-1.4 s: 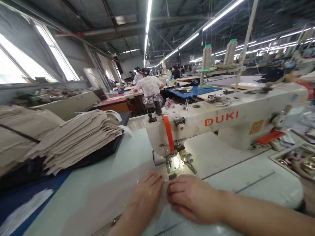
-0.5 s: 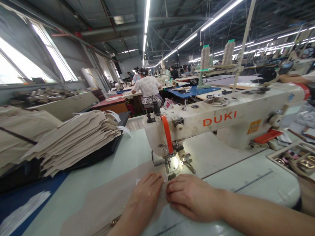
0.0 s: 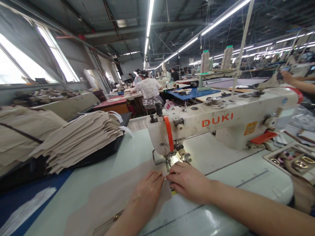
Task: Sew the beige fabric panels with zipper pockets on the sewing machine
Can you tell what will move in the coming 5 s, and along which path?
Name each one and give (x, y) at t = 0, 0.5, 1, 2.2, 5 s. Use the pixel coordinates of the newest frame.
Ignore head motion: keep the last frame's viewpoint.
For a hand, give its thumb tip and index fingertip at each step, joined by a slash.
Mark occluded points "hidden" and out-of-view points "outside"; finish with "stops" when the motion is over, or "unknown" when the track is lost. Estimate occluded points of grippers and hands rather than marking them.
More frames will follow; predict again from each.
beige fabric panel with zipper pocket: (117, 198) (117, 201) (126, 188) (129, 180) hidden
small white label: (140, 180) (140, 181) (147, 173) (147, 166) hidden
left hand: (157, 181)/(166, 181) (158, 189)/(166, 179) (166, 181)/(170, 172) (165, 174)/(169, 166) outside
right hand: (170, 187)/(169, 184) (170, 187)/(169, 184) (171, 176)/(173, 175) (173, 172)/(175, 174) (176, 187)/(172, 188)

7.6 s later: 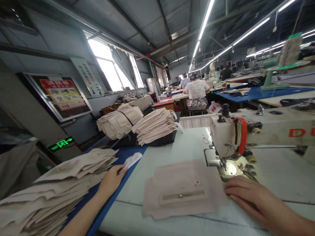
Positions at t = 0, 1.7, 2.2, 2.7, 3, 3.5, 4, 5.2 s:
beige fabric panel with zipper pocket: (182, 189) (177, 185) (175, 183) (178, 181) (177, 178) (178, 176) (179, 174) (177, 177)
right hand: (231, 197)/(224, 198) (233, 208)/(224, 204) (232, 209)/(229, 209) (231, 210)/(229, 209) (230, 211)/(230, 209) (230, 211)/(229, 209) (230, 211)/(229, 210) (224, 184)/(222, 182)

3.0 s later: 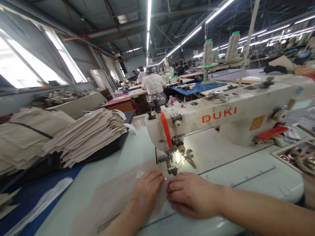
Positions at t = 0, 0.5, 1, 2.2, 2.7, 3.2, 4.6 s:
beige fabric panel with zipper pocket: (118, 200) (119, 197) (121, 192) (120, 198) (129, 185) (132, 179) (130, 178)
small white label: (140, 174) (140, 178) (139, 179) (141, 180) (149, 168) (150, 165) (150, 165)
left hand: (157, 178)/(166, 179) (160, 177)/(167, 179) (157, 177)/(167, 178) (161, 188)/(167, 178) (168, 176)/(172, 168) (168, 173)/(173, 164) (168, 172)/(172, 163)
right hand: (173, 208)/(173, 206) (173, 209)/(173, 205) (173, 208)/(174, 206) (170, 181)/(170, 179) (175, 170)/(175, 171) (175, 167)/(176, 168) (175, 167)/(176, 168)

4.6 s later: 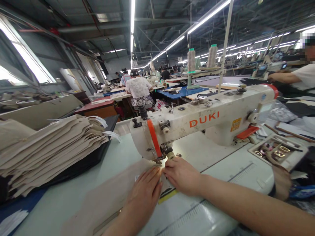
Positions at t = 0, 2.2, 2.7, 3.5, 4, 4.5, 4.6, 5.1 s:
beige fabric panel with zipper pocket: (113, 197) (43, 131) (43, 131) (43, 131) hidden hidden hidden hidden
left hand: (158, 182)/(162, 172) (13, 160)/(2, 155) unknown
right hand: (165, 176)/(166, 177) (168, 192)/(166, 200) (168, 195)/(164, 201) (167, 195)/(166, 201) (167, 189)/(167, 197) (163, 214)/(158, 212) (164, 219)/(156, 217) (164, 217)/(153, 216)

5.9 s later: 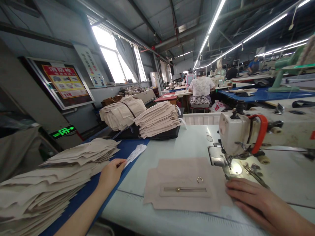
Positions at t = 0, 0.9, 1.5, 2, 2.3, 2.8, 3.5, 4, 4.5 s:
beige fabric panel with zipper pocket: (183, 184) (183, 184) (178, 179) (181, 172) (182, 172) (183, 170) (183, 170) (182, 170) (187, 164)
small white label: hidden (121, 153) (195, 167) (199, 165) (201, 165) (198, 167) (197, 167) (197, 169) (204, 163)
left hand: (124, 162)/(126, 164) (120, 155)/(121, 157) (209, 175)/(214, 182) (221, 174)/(223, 179) (218, 175)/(223, 182) (213, 176)/(222, 180) (211, 176)/(220, 181) (216, 188)/(222, 178) (224, 180)/(228, 171)
right hand: (236, 204)/(222, 193) (237, 201)/(224, 195) (239, 214)/(231, 212) (234, 212)/(231, 206) (233, 210)/(232, 208) (233, 209)/(231, 207) (232, 190)/(229, 189) (229, 190)/(227, 185) (233, 177)/(232, 176)

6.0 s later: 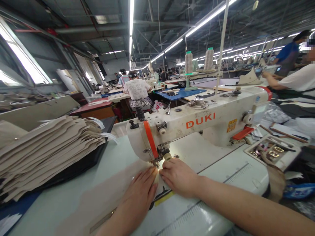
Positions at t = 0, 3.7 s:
right hand: (162, 178)/(164, 179) (164, 196)/(161, 201)

